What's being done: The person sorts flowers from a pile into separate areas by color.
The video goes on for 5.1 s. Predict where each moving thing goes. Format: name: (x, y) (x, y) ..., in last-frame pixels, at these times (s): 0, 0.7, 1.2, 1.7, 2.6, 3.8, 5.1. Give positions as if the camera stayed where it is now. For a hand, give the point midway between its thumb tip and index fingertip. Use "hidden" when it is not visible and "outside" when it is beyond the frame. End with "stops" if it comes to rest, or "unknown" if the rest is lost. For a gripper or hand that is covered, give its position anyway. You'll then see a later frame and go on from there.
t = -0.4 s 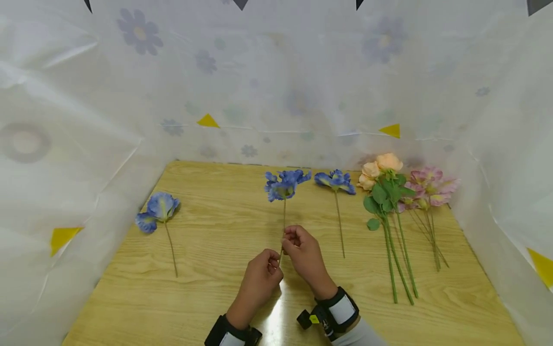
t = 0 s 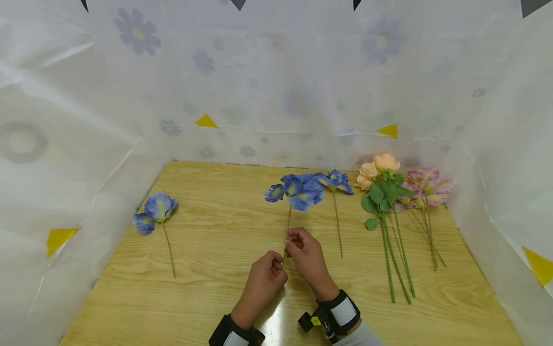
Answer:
blue artificial iris flower: (295, 194) (336, 176) (341, 172) stops
blue artificial iris flower: (159, 212) (159, 212) (159, 212) (167, 208) (200, 184) (285, 197) (347, 160)
left hand: (285, 268) (230, 253) (172, 250) (175, 250) (207, 225) (286, 249) (263, 254)
right hand: (288, 238) (330, 211) (344, 203) (342, 206) (334, 203) (283, 226) (348, 183)

